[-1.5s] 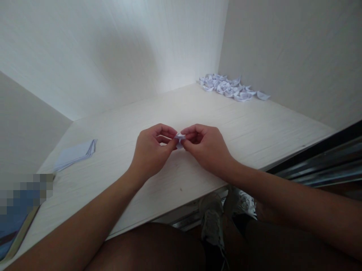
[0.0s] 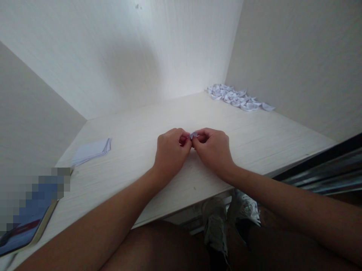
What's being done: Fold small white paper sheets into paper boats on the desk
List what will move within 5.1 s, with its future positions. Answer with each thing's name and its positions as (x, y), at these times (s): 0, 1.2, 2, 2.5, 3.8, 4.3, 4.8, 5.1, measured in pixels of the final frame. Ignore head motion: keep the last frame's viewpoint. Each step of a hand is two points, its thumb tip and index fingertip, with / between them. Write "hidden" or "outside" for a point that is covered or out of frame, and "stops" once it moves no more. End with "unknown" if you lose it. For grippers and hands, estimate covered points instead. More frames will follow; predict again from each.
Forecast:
small white paper boat: (192, 136) (213, 157) (212, 156) (212, 151) (215, 147) (213, 143) stops
left hand: (189, 137)/(190, 140) (213, 160)/(204, 158) (205, 161)/(202, 161) (204, 154)/(205, 160) (214, 155)/(211, 145) (210, 149)/(210, 140) (205, 148)/(207, 132) (204, 150)/(207, 132)
right hand: (193, 137)/(190, 138) (214, 160)/(215, 160) (214, 155)/(215, 159) (215, 154)/(212, 155) (215, 150)/(217, 152) (213, 149)/(215, 148) (209, 146)/(213, 147) (207, 148)/(210, 150)

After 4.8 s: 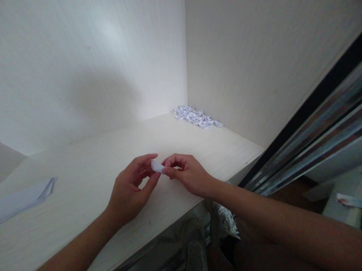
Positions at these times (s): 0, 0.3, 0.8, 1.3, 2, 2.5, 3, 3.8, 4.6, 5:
small white paper boat: (157, 166) (155, 169) (151, 173) (171, 159) (217, 125) stops
left hand: (157, 173)/(157, 157) (157, 176)/(157, 157) (156, 176)/(158, 159) (160, 173)/(155, 154) (164, 178)/(163, 169) (163, 177)/(164, 170) (155, 177)/(159, 175) (28, 202)/(46, 181) (35, 198)/(46, 177) (7, 212)/(38, 182)
right hand: (158, 171)/(165, 171) (155, 175)/(161, 175) (156, 174)/(158, 176) (178, 161)/(179, 162) (220, 127)/(218, 128) (221, 128)/(218, 123) (222, 131)/(223, 129) (222, 132)/(224, 133) stops

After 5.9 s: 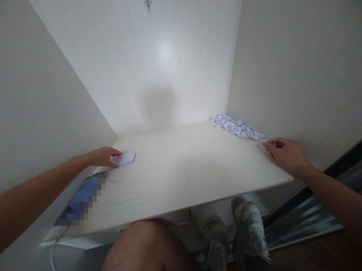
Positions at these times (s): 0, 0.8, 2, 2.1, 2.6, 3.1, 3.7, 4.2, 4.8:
small white paper sheet: (125, 158) (128, 156) (157, 143) (176, 146) (198, 153) (201, 155) stops
small white paper sheet: hidden hidden (156, 142) (175, 145) (197, 153) (200, 153) stops
left hand: (117, 166)/(122, 156) (132, 161)/(133, 152) (154, 128)/(157, 129) (171, 128)/(175, 132) (197, 142)/(196, 141) (201, 149)/(198, 140) stops
right hand: (265, 144)/(266, 146) (264, 144)/(265, 147) (256, 141)/(257, 143) (230, 147)/(232, 149) (196, 161)/(200, 148) (200, 160)/(202, 148) (202, 158)/(202, 149) stops

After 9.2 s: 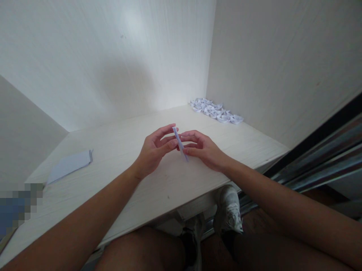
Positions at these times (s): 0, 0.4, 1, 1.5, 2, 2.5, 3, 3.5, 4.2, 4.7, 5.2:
small white paper sheet: (180, 145) (181, 144) (181, 145) (182, 136) (186, 134) (182, 152) (187, 160) (189, 146) (194, 154) (193, 155) (189, 154)
small white paper sheet: (179, 143) (180, 143) (178, 142) (167, 137) (126, 149) (89, 159) stops
left hand: (178, 141)/(176, 126) (178, 142)/(176, 126) (180, 142)/(176, 127) (169, 131)/(163, 117) unknown
right hand: (182, 151)/(181, 137) (182, 152)/(182, 137) (182, 147)/(181, 140) (189, 133)/(190, 139) (192, 134)/(193, 139) (196, 154)/(194, 152) (200, 172)/(191, 170) (195, 158)/(195, 160) (194, 154)/(196, 155) (191, 153)/(194, 154) (193, 152)/(199, 151)

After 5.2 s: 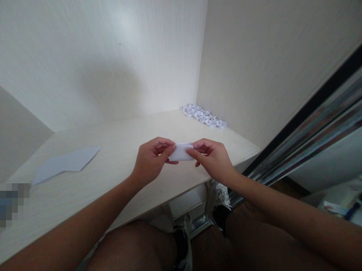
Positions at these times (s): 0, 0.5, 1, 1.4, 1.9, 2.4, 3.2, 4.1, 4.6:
small white paper sheet: (182, 152) (184, 153) (184, 154) (185, 155) (179, 153) (183, 153) (184, 155) (184, 161) (186, 162)
left hand: (179, 146)/(175, 146) (181, 147)/(178, 144) (179, 149)/(178, 144) (180, 150)/(179, 145) (180, 149)/(177, 145) (181, 152)/(179, 140) (183, 153)/(180, 141) (182, 153)/(183, 148) (184, 153)/(183, 148)
right hand: (185, 150)/(190, 150) (191, 148)/(191, 142) (191, 149)/(191, 144) (191, 150)/(190, 147) (186, 159)/(186, 145) (189, 153)/(190, 143) (187, 149)/(192, 149) (188, 150)/(190, 154) (187, 151)/(192, 150)

